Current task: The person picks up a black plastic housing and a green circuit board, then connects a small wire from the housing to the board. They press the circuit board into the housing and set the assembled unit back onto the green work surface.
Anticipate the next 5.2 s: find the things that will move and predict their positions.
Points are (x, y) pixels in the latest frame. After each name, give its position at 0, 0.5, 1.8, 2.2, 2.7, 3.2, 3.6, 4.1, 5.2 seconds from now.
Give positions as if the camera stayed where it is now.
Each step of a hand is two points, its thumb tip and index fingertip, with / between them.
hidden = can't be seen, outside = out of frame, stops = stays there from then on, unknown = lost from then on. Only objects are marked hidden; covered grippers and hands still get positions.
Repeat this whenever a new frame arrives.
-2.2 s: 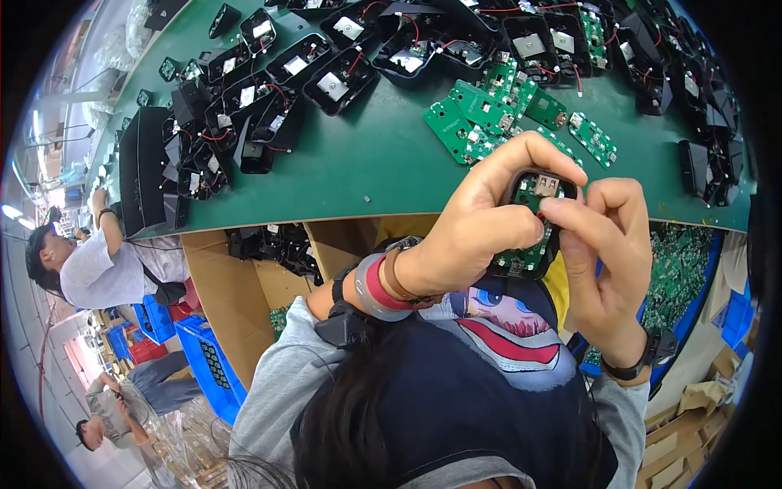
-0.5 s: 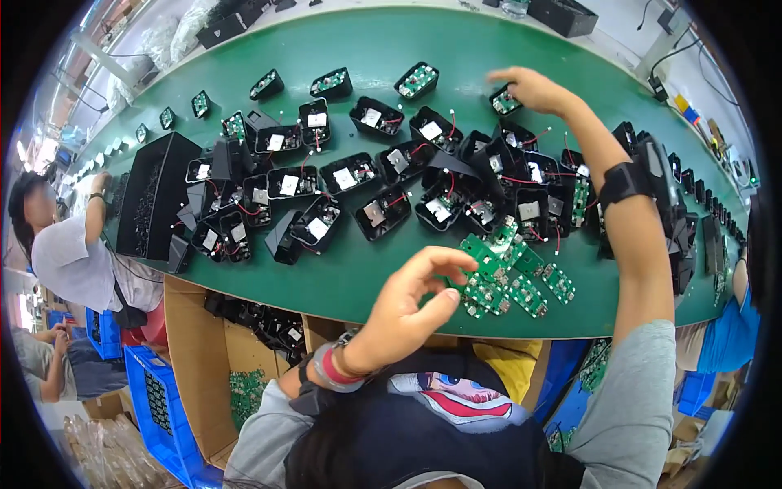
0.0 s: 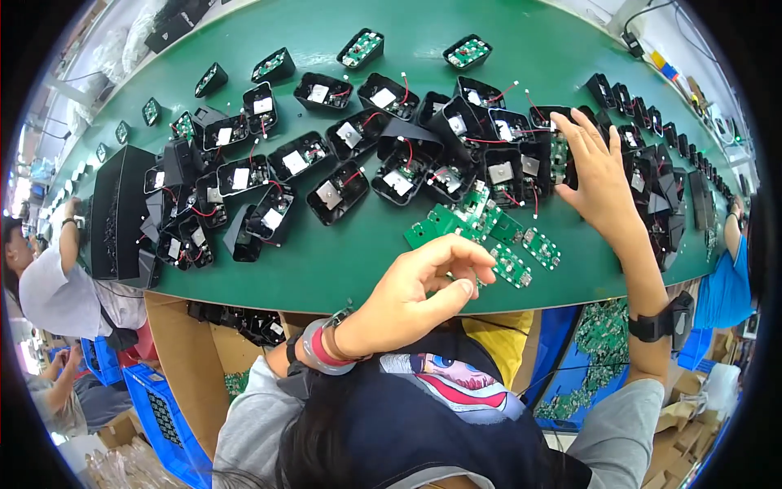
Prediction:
black housing with green circuit board: (561, 159) (490, 270) (479, 276) (480, 270) (470, 264) (471, 266) (482, 266) (489, 283) (494, 285)
left hand: (465, 287)/(485, 262) (479, 208)/(524, 238) (468, 247)/(495, 236) (472, 254)/(484, 221) (490, 283)/(475, 211) (489, 269)/(480, 222) (486, 273)/(495, 219) (501, 317)/(515, 234) (491, 298)/(512, 243)
right hand: (569, 190)/(555, 121) (550, 280)/(504, 260) (485, 300)/(488, 283) (499, 268)/(507, 262) (504, 272)/(504, 256) (502, 269)/(502, 260) (494, 275)/(502, 267) (509, 293)/(514, 283) (506, 288)/(534, 261)

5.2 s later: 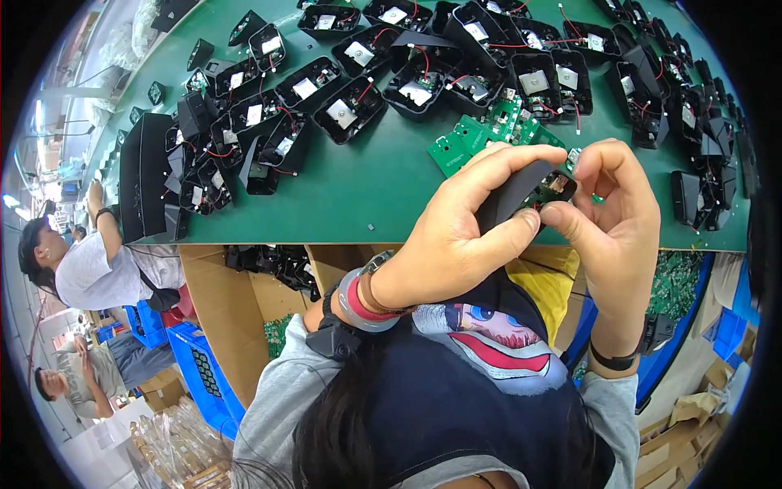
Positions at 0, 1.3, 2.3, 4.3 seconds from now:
black housing with green circuit board: (528, 199) outside outside outside
black plastic housing with red wire: hidden hidden (448, 104) (527, 207)
left hand: (527, 219)/(550, 153) (446, 145)/(432, 67) (377, 75)/(450, 56) (544, 191)/(557, 161)
right hand: (545, 209)/(577, 175) outside (467, 23)/outside (584, 199)/(576, 171)

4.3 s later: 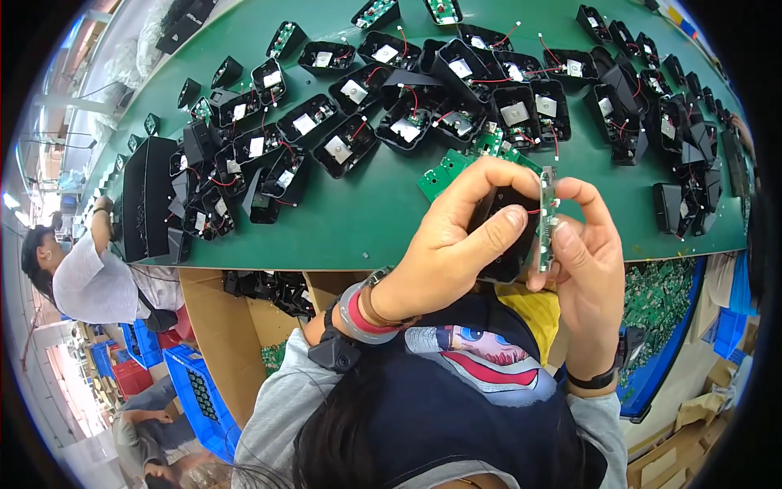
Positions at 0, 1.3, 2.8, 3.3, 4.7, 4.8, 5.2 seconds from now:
black plastic housing with red wire: (506, 232) (508, 218) (516, 239) (511, 229) (514, 247) (515, 250) (520, 261)
green circuit board: (546, 220) (535, 216) (541, 233) (540, 229) (528, 243) (528, 245) (523, 260)
left hand: (520, 217)/(534, 188) (531, 237)/(541, 172) (522, 262)/(558, 181) (536, 258)/(551, 174) (547, 275)/(565, 208) (545, 275)/(563, 209) (529, 280)/(562, 231)
right hand: (560, 221)/(554, 195) (563, 219)/(567, 211) (564, 235)/(590, 200) (551, 244)/(560, 225) (545, 267)/(541, 249) (546, 267)/(543, 251) (557, 265)/(567, 216)

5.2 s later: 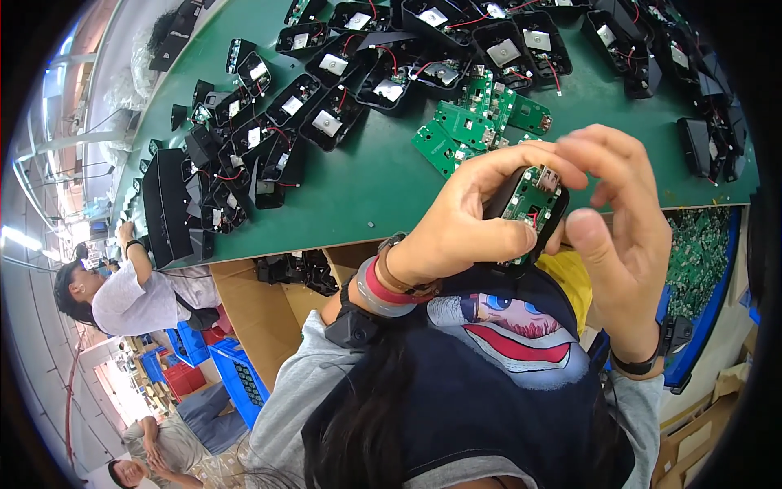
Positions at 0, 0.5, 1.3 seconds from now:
left hand: (537, 236)/(573, 175) (539, 240)/(543, 109) (543, 243)/(541, 99)
right hand: (570, 215)/(574, 156) (539, 219)/(551, 165) (533, 208)/(526, 182)

